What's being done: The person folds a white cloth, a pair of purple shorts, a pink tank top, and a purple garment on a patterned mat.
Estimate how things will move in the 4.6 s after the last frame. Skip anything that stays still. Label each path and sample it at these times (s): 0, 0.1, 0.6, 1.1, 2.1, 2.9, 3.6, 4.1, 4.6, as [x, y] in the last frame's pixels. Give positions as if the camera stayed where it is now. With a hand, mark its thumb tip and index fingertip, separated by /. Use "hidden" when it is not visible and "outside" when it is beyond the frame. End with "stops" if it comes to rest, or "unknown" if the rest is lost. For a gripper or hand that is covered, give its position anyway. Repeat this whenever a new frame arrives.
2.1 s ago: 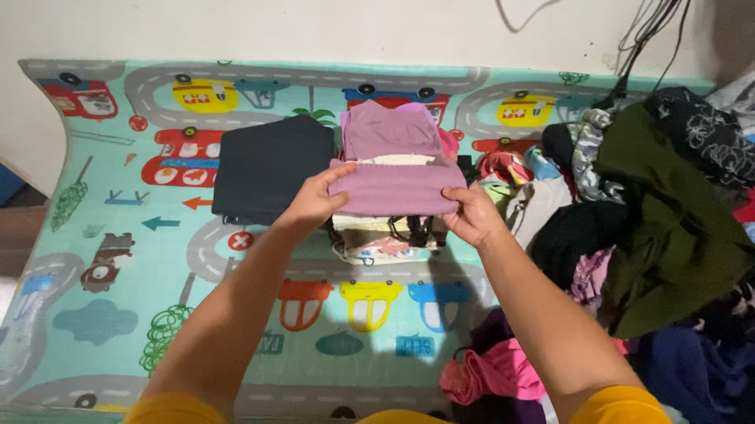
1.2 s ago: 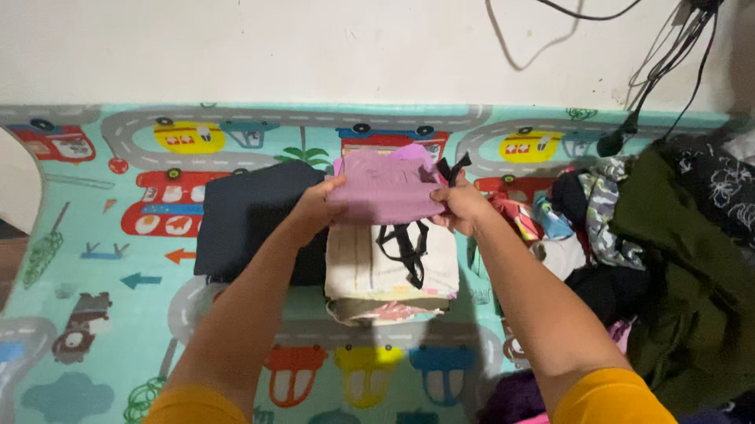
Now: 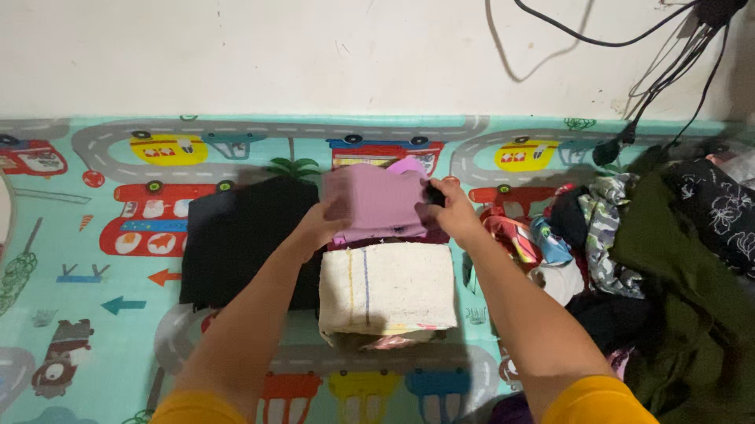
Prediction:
pink tank top: outside outside outside outside outside [349, 411] outside [244, 414] [246, 410]
left hand: [351, 224]/[340, 198] [344, 225]/[333, 198] [298, 264]/[291, 247] [346, 373]/[351, 367] outside [253, 407]/[257, 395] outside outside outside
right hand: [420, 207]/[425, 179] [423, 215]/[423, 189] [453, 261]/[453, 241] [502, 413]/[501, 381] [474, 423]/outside [384, 404]/[380, 388] outside outside/[317, 419] [306, 421]/[316, 421]

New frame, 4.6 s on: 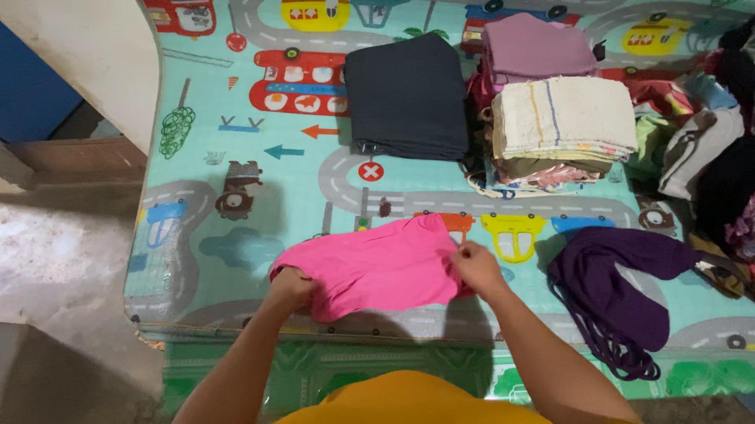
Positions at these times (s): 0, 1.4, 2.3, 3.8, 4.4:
pink tank top: [375, 266] [411, 243] [420, 252] [383, 260] [379, 273]
left hand: [319, 283]/[309, 295] [327, 236]/[318, 230] [359, 248]/[364, 243] [313, 239]/[327, 235] [310, 212]/[310, 213]
right hand: [454, 256]/[459, 259] [509, 200]/[519, 206] [521, 218]/[540, 222] [487, 242]/[480, 236] [489, 206]/[487, 216]

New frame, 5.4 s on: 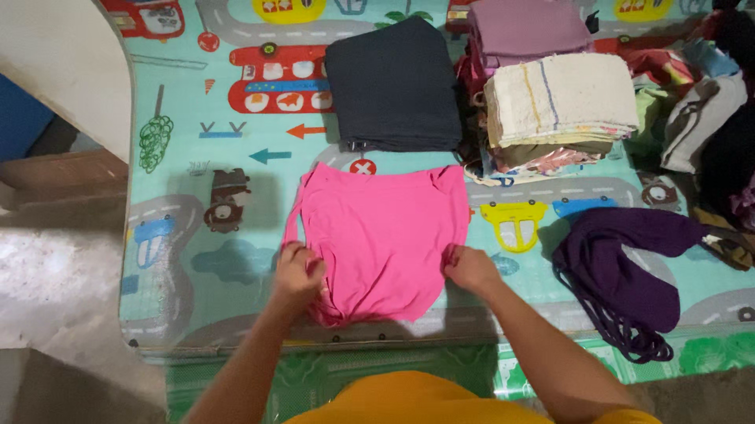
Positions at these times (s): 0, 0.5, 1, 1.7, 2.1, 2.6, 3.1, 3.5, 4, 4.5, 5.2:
pink tank top: [380, 241] [368, 248] [368, 245] [366, 240] [366, 242] [365, 237] [368, 236] [371, 237] [372, 241] [376, 266] [373, 260]
left hand: [322, 265]/[316, 257] [283, 282]/[267, 264] [320, 314]/[307, 314] [285, 282]/[286, 282] [309, 304]/[295, 304] [297, 280]/[284, 269] [293, 285]/[283, 269] [294, 285]/[287, 260] [312, 309]/[313, 292] [316, 341]/[311, 339] [217, 289]/[220, 285]
right hand: [444, 265]/[454, 265] [446, 275]/[462, 266] [443, 274]/[449, 265] [476, 267]/[476, 262] [449, 280]/[460, 276] [437, 261]/[440, 252] [451, 252]/[449, 256] [466, 272]/[449, 251] [474, 281]/[474, 274] [452, 328]/[469, 338] [446, 331]/[443, 300]

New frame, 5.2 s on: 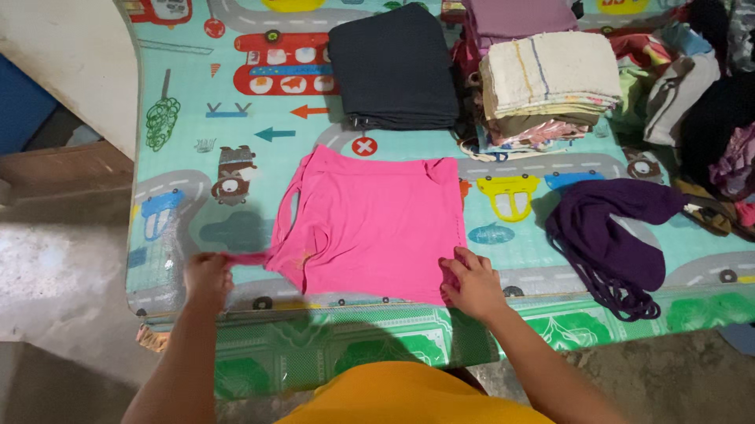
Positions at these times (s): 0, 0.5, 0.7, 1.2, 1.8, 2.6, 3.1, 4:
pink tank top: [375, 228] [374, 228] [371, 227] [364, 231] [363, 230] [357, 231] [362, 232] [363, 236]
left hand: [223, 258]/[226, 255] [284, 274]/[268, 263] [254, 254]/[249, 253] [201, 236]/[203, 228] [231, 208]/[223, 203] [263, 274]/[259, 272] [306, 310]/[304, 306] [304, 290]/[303, 286]
right hand: [445, 292]/[443, 263] [444, 291]/[442, 263] [443, 291]/[442, 264] [443, 291]/[442, 264] [444, 290]/[443, 264] [445, 292]/[453, 280] [464, 304]/[465, 296] [472, 280]/[471, 271]

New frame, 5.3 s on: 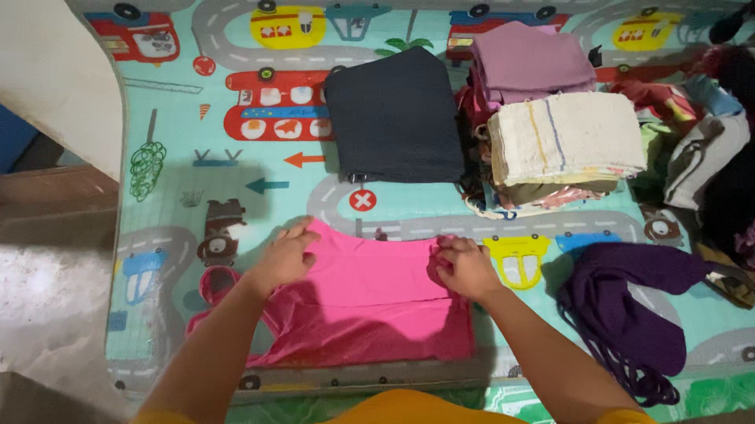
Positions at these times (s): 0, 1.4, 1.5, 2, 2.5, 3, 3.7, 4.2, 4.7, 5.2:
pink tank top: [363, 297] [367, 286] [367, 285] [361, 298] [355, 312] [362, 312] [400, 309] [397, 308] [413, 308] [372, 311]
left hand: [310, 259]/[316, 240] [302, 212]/[306, 210] [307, 215]/[305, 210] [298, 276]/[299, 272] [305, 339]/[303, 325] [316, 340]/[312, 315] [300, 316]/[287, 288] [301, 322]/[287, 292] [315, 307]/[309, 282] [373, 285]/[392, 285]
right hand: [439, 272]/[438, 258] [455, 213]/[458, 211] [457, 212]/[463, 212] [466, 265]/[473, 263] [464, 303]/[476, 299] [455, 303]/[467, 304] [494, 303]/[529, 294] [500, 291]/[509, 288] [518, 289]/[527, 276] [387, 313]/[377, 286]

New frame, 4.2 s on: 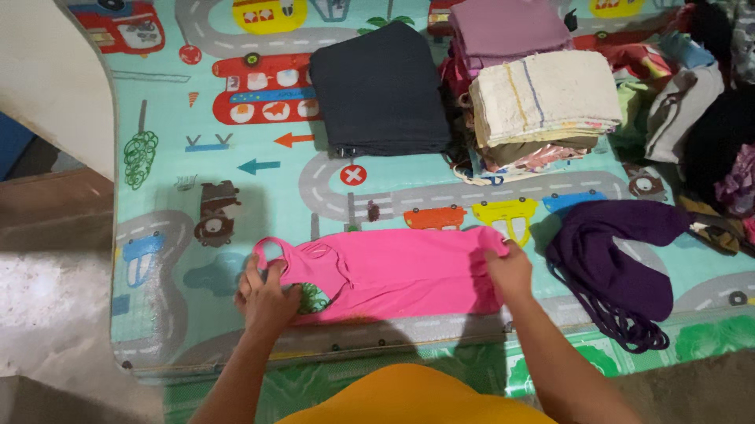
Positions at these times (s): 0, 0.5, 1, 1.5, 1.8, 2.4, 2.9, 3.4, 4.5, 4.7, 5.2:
pink tank top: [389, 273] [404, 271] [364, 273] [346, 272] [339, 273] [334, 274] [336, 277] [329, 276] [337, 273] stops
left hand: [297, 291]/[282, 264] [310, 276]/[302, 253] [363, 246]/[382, 248] [300, 252]/[317, 251] [299, 264]/[273, 248] [300, 305]/[301, 299] [286, 280]/[280, 266] [268, 227]/[272, 230] [293, 280]/[279, 241] [296, 276]/[288, 242] [289, 271]/[282, 244]
right hand: [487, 252]/[496, 249] [503, 246]/[510, 233] [378, 273]/[368, 249] [429, 235]/[422, 225] [419, 257]/[414, 245] [395, 308]/[381, 284] [396, 313]/[383, 291] [395, 313]/[383, 292] [396, 274]/[394, 245] [381, 274]/[381, 241] [394, 246]/[389, 240]

